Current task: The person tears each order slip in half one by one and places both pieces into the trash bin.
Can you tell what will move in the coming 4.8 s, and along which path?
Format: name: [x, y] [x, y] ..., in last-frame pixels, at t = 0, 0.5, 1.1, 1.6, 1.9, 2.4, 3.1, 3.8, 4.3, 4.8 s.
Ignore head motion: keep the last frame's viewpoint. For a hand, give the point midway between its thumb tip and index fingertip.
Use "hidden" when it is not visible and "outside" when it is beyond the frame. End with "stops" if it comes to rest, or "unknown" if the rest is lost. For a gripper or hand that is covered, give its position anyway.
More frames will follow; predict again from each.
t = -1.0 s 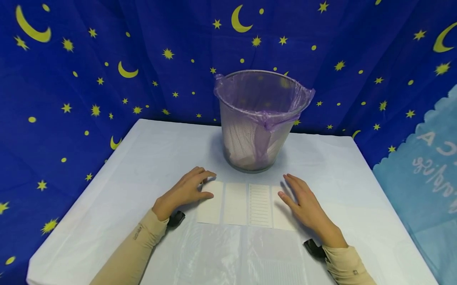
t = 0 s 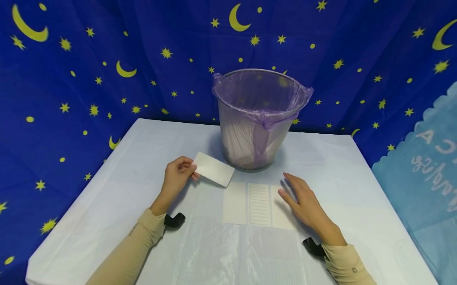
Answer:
white paper order slip: [214, 169] [222, 171] [243, 183] [257, 194] [257, 195] [252, 207] [253, 211] [255, 216] stops
left hand: [195, 165] [203, 170] [222, 182] [235, 191] [237, 193] [241, 200] [247, 202] [250, 207] stops
right hand: [281, 183] [281, 182] [276, 185] [273, 192] [274, 195] [267, 205] [260, 206] [259, 210] [257, 209] [255, 211]

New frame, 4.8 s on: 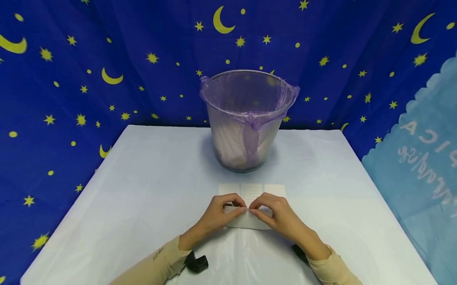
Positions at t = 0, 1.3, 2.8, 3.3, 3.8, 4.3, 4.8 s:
white paper order slip: [248, 218] [248, 199] [248, 172] [252, 156] [254, 136] [255, 120] [255, 105]
left hand: [245, 209] [245, 190] [246, 161] [251, 144] [254, 123] [254, 103] [255, 87]
right hand: [248, 211] [248, 190] [251, 163] [256, 145] [258, 123] [258, 104] [259, 87]

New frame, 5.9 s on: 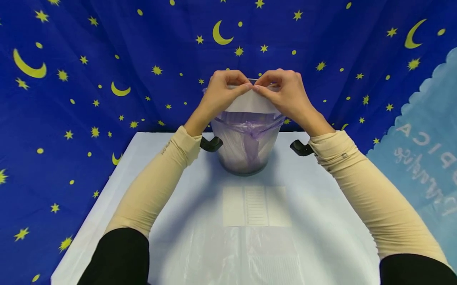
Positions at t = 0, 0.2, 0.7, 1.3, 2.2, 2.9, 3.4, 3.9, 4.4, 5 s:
white paper order slip: [252, 101] [251, 100] [248, 96] [247, 94] [249, 98] [228, 98] [218, 86] hidden hidden hidden
left hand: [250, 86] [249, 85] [245, 81] [244, 79] [244, 91] [232, 82] [219, 70] [214, 81] [199, 80] [197, 99]
right hand: [252, 87] [252, 86] [248, 81] [249, 79] [254, 85] [271, 74] [275, 63] [282, 73] [308, 77] [306, 100]

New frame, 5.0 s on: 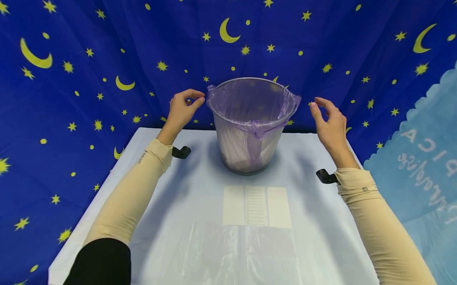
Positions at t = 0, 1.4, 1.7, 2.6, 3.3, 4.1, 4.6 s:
left hand: [202, 96] [206, 132] [208, 140] [207, 157] [207, 159] stops
right hand: [312, 101] [302, 142] [300, 149] [298, 160] stops

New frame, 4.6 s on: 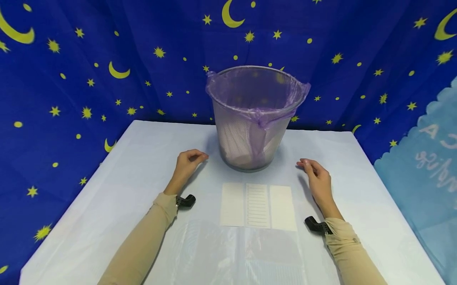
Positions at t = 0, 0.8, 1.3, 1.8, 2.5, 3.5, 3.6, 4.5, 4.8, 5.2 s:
left hand: [205, 157] [204, 158] [205, 157] [205, 158] [205, 157] [218, 170] [220, 173] [234, 193] stops
right hand: [302, 160] [303, 160] [303, 162] [302, 162] [301, 163] [298, 164] [297, 164] [289, 166] stops

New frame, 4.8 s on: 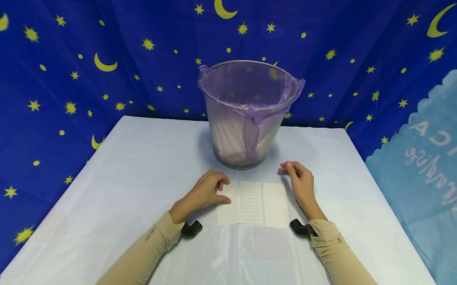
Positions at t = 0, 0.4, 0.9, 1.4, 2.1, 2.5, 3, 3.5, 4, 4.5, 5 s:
white paper order slip: [228, 203] [228, 203] [228, 203] [225, 193] [237, 188] [244, 194] [246, 199] [244, 204] [243, 206] [244, 202] [243, 191]
left hand: [227, 194] [227, 191] [228, 196] [224, 182] [228, 178] [229, 184] [236, 188] [240, 193] [240, 194] [242, 191] [241, 181]
right hand: [283, 164] [283, 164] [283, 164] [283, 164] [244, 188] [246, 190] [247, 193] [243, 196] [242, 196] [243, 193] [242, 183]

